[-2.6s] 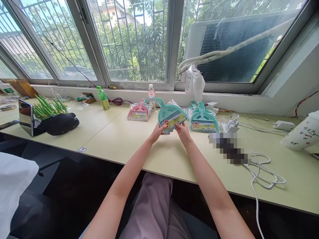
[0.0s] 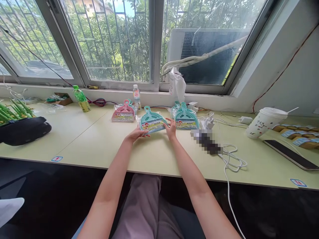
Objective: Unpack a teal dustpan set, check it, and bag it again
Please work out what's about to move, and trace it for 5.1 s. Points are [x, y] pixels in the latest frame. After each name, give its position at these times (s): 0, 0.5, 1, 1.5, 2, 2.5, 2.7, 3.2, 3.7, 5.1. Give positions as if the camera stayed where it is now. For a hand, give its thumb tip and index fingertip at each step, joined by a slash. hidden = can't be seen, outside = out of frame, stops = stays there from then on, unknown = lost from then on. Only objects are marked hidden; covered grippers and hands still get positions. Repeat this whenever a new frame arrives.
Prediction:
teal dustpan and brush set: [152, 121] [157, 118] [152, 122] [154, 121] [151, 119] [149, 111] stops
teal dustpan: [185, 118] [185, 118] [185, 118] [185, 118] [185, 118] [185, 118] [185, 118] [185, 118] [185, 120] [148, 123]
small teal brush with blue bristles: [185, 119] [185, 119] [185, 119] [185, 119] [185, 119] [185, 119] [185, 119] [185, 119] [185, 119] [148, 123]
clear plastic bag: [185, 118] [185, 118] [185, 118] [185, 118] [185, 118] [185, 118] [185, 118] [185, 118] [185, 118] [147, 121]
colorful paper label card: [186, 125] [186, 125] [186, 125] [186, 125] [186, 125] [186, 125] [186, 125] [186, 125] [185, 125] [146, 129]
left hand: [150, 132]/[148, 124] [151, 125]/[140, 117] [142, 125]/[143, 123] [144, 126]/[142, 123] [142, 122]/[144, 116] [148, 117]/[150, 113] [150, 117]/[151, 112] [150, 116]/[152, 112] [151, 116]/[153, 115] unknown
right hand: [164, 123]/[165, 119] [167, 124]/[167, 122] [161, 125]/[160, 123] [161, 125]/[163, 123] [158, 123]/[159, 121] [155, 113]/[156, 112] [156, 113]/[158, 112] [155, 110]/[155, 105] [186, 114]/[188, 112] [153, 128]/[153, 126]

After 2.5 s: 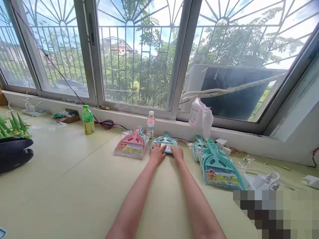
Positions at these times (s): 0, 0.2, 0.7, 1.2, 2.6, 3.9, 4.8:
teal dustpan: [219, 169] [219, 169] [219, 169] [220, 166] [173, 176] [174, 164] [193, 167]
small teal brush with blue bristles: [219, 169] [219, 169] [219, 169] [219, 165] [173, 175] [175, 164] [194, 166]
clear plastic bag: [219, 167] [219, 167] [219, 167] [221, 164] [181, 186] [191, 165] [98, 218]
colorful paper label card: [222, 179] [222, 179] [222, 179] [220, 175] [170, 192] [187, 179] [205, 181]
left hand: [163, 151]/[166, 145] [166, 151]/[167, 144] [166, 149]/[168, 144] [168, 151]/[171, 149] unknown
right hand: [172, 145]/[172, 144] [173, 145]/[174, 143] [175, 144]/[175, 137] [218, 154]/[219, 151] [178, 184]/[176, 177] [184, 173]/[185, 173] [197, 172]/[199, 174]

